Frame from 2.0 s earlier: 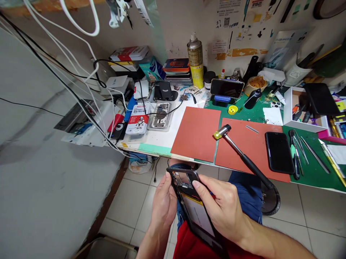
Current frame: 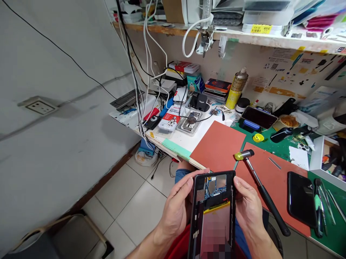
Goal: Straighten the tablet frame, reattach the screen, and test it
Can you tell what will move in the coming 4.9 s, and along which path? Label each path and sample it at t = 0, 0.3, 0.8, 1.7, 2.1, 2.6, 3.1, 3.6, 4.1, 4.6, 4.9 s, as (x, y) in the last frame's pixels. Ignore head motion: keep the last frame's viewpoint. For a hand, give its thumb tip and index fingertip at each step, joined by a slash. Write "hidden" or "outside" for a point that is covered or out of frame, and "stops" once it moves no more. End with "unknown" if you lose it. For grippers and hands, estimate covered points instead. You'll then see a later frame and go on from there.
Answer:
black tablet frame with exposed battery: (213, 222) (212, 222) (213, 222) (214, 215) (215, 215) (209, 208) (209, 207) (181, 140) (191, 122) (183, 121) (188, 124)
left hand: (193, 177)/(203, 171) (195, 177)/(204, 171) (194, 178)/(202, 172) (191, 169)/(194, 167) (193, 171)/(194, 169) (181, 169)/(184, 166) (210, 180)/(213, 183) (141, 135)/(148, 135) (162, 129)/(162, 126) (161, 129)/(161, 127) (172, 136)/(175, 131)
right hand: (233, 177)/(230, 183) (232, 178)/(228, 182) (235, 179)/(228, 180) (237, 181)/(230, 177) (237, 181)/(230, 177) (230, 191)/(220, 182) (222, 194)/(211, 187) (253, 181)/(261, 184) (253, 179)/(257, 186) (253, 183)/(255, 190) (248, 187)/(252, 193)

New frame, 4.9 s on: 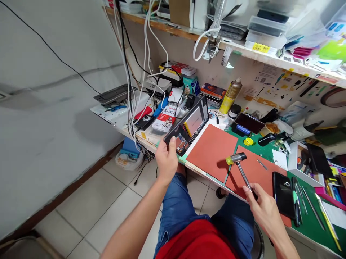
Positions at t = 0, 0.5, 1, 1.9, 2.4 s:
black tablet frame with exposed battery: (189, 126) (194, 129) (196, 122) (197, 119) (197, 122)
small mallet with yellow tip and black handle: (254, 194) (243, 177) (214, 157) (214, 155) (214, 158)
left hand: (174, 137)/(175, 133) (184, 141)/(186, 134) (183, 141)/(187, 138) stops
right hand: (244, 187)/(246, 193) (232, 174)/(230, 174) (209, 158)/(204, 149) (208, 156)/(204, 150) (207, 158)/(203, 153)

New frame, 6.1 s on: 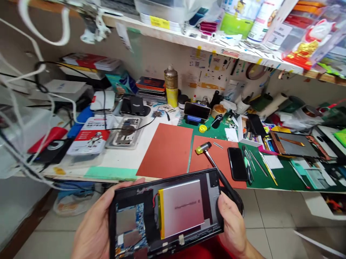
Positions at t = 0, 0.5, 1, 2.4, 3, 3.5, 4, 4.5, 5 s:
black tablet frame with exposed battery: (168, 214) (171, 206) (174, 168) (192, 197) (194, 194) (195, 191) (193, 190) (190, 196) (194, 200)
right hand: (219, 195)/(204, 191) (221, 191)/(206, 190) (215, 193)/(199, 185) (208, 202)/(204, 191) (209, 202)/(206, 192) (210, 201)/(207, 190) (209, 201)/(206, 192) (204, 200)/(203, 194) (201, 198)/(203, 191)

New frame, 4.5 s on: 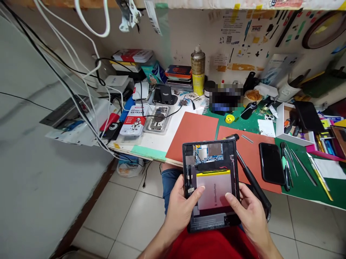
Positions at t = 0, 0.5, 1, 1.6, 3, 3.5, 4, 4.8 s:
black tablet frame with exposed battery: (211, 185) (215, 190) (212, 190) (209, 188) (214, 187) (202, 189) (210, 189) (213, 187)
right hand: (225, 193)/(224, 186) (222, 189)/(224, 183) (222, 188)/(224, 182) (221, 187)/(223, 184) (244, 169)/(238, 169) (281, 177)/(275, 174) (301, 206)/(290, 213) (251, 193)/(240, 193)

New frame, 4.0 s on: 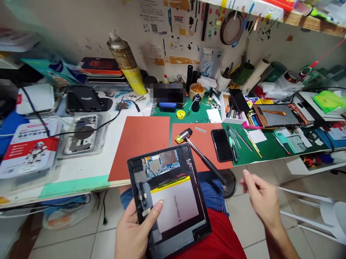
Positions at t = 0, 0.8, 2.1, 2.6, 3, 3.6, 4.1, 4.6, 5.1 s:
black tablet frame with exposed battery: (169, 198) (171, 194) (170, 190) (175, 174) (174, 172) (175, 172) (175, 173) (168, 172) (154, 170)
left hand: (162, 200)/(153, 191) (166, 193)/(156, 186) (164, 190)/(155, 181) (147, 200)/(156, 184) (144, 204)/(154, 183) (146, 209)/(155, 184) (147, 209)/(158, 187) (145, 209)/(152, 183) (133, 206)/(134, 184)
right hand: (243, 175)/(239, 184) (205, 185)/(199, 187) (198, 186)/(187, 187) (198, 170)/(195, 165) (199, 168)/(197, 162) (201, 170)/(202, 162) (201, 173)/(203, 163) (196, 166)/(191, 158) (201, 176)/(187, 179)

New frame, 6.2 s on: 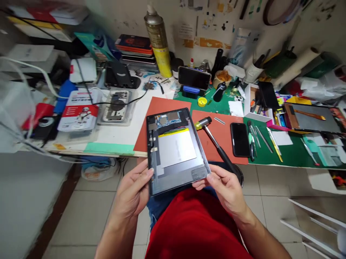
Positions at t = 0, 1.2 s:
black tablet frame with exposed battery: (175, 148) (163, 141)
left hand: (156, 169)/(158, 155) (117, 180)/(128, 155)
right hand: (208, 176)/(199, 167) (192, 172)/(189, 172)

